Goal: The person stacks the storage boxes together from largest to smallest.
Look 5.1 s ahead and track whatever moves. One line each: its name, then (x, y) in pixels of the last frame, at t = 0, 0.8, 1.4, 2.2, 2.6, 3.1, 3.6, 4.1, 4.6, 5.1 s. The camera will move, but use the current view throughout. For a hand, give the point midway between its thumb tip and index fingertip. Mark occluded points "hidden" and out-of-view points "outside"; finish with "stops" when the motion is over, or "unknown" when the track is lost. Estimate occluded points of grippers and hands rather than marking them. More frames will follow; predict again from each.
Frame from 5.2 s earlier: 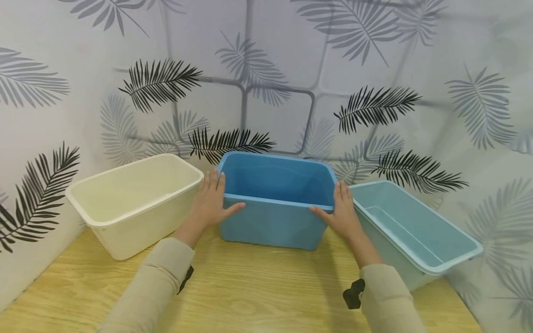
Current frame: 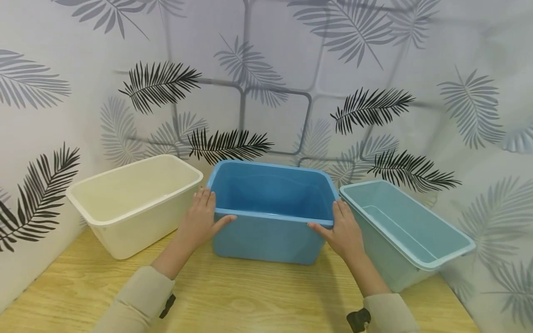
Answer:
large dark blue storage box: (271, 211) (271, 213) (271, 216) (271, 218) (271, 219) (270, 220) (271, 222) stops
left hand: (230, 202) (229, 204) (228, 206) (228, 210) (227, 210) (226, 212) (226, 214) (226, 215) stops
right hand: (319, 209) (320, 212) (319, 214) (320, 217) (320, 219) stops

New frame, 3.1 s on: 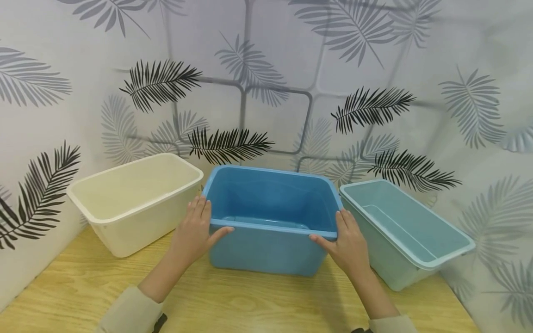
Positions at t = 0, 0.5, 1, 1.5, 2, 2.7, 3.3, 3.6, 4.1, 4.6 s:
large dark blue storage box: (271, 219) (271, 221) (270, 222) (270, 223) (270, 225) (270, 227) (270, 230) stops
left hand: (226, 211) (227, 212) (226, 214) (226, 216) (224, 218) (223, 220) (222, 223) (222, 224) stops

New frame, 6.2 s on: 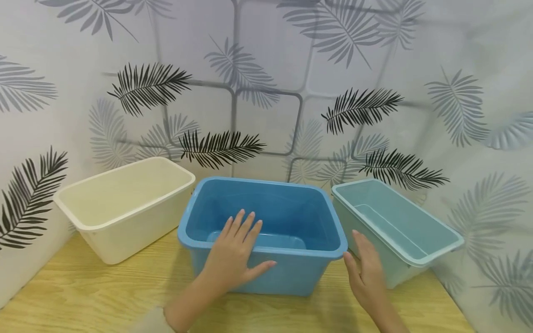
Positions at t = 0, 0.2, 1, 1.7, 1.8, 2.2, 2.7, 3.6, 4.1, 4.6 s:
left hand: (270, 236) (290, 241) (345, 262) (365, 264) (364, 262) (366, 253) (375, 254) (368, 248) (371, 250) (367, 244)
right hand: (344, 235) (354, 239) (375, 245) (382, 246) (381, 246) (379, 247) (381, 248) (387, 255) (385, 253) (391, 256)

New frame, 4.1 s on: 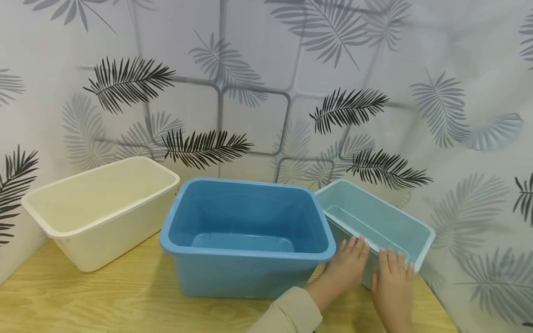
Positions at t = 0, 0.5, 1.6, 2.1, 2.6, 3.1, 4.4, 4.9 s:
right hand: (371, 253) (377, 256) (395, 260) (395, 261) (404, 262) (418, 263) (417, 263) (425, 270)

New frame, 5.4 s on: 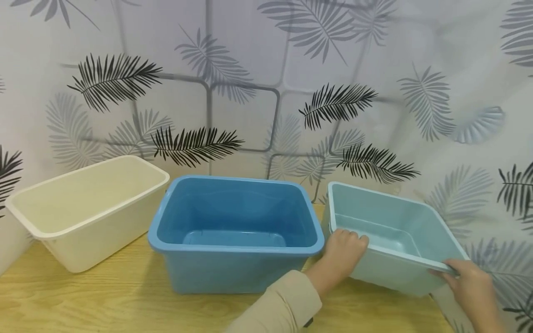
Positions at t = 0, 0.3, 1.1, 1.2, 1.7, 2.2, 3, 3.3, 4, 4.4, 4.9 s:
light teal storage box: (391, 239) (391, 239) (391, 239) (391, 239) (391, 239) (391, 239) (391, 239) (391, 239) (391, 239) (391, 239) (301, 180)
left hand: (350, 241) (352, 234) (351, 210) (351, 207) (351, 196) (349, 187) (329, 190) (319, 191) (291, 190) (277, 187) (260, 184)
right hand: (429, 261) (438, 254) (442, 233) (446, 231) (447, 217) (442, 212) (422, 213) (416, 209) (387, 201) (372, 196) (352, 190)

